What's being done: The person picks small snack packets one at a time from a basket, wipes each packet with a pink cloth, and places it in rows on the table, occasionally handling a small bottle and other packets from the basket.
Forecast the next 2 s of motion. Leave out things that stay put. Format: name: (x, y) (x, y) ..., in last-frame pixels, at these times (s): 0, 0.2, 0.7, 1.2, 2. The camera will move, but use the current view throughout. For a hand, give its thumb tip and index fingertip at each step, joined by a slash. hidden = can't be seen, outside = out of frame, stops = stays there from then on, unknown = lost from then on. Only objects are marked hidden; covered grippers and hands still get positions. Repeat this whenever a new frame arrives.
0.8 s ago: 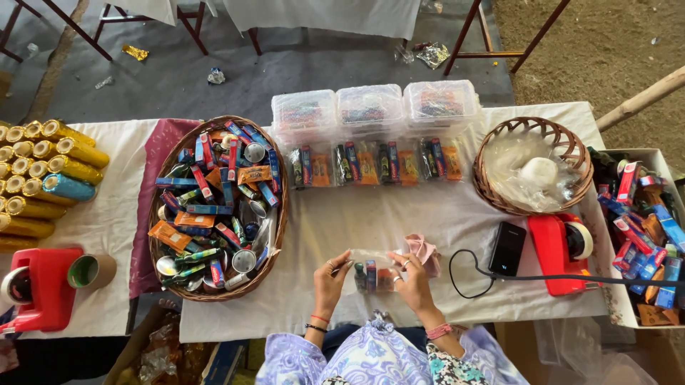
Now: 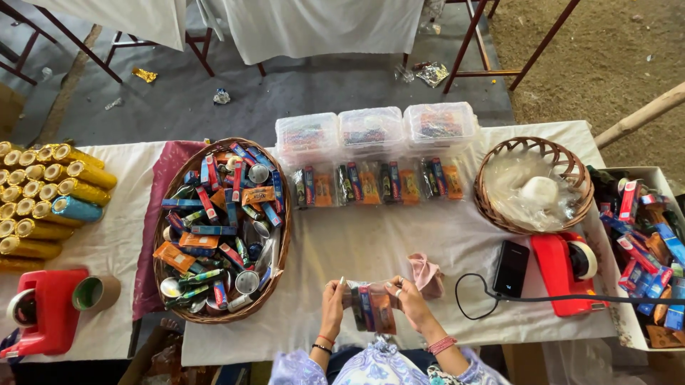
clear plastic pouch of snack packets: (371, 307) (374, 309) (406, 205) (437, 180) (441, 178)
right hand: (388, 285)/(388, 288) (392, 281)/(389, 282) (428, 185)/(424, 187) (417, 161)/(426, 159) (423, 294)/(426, 271)

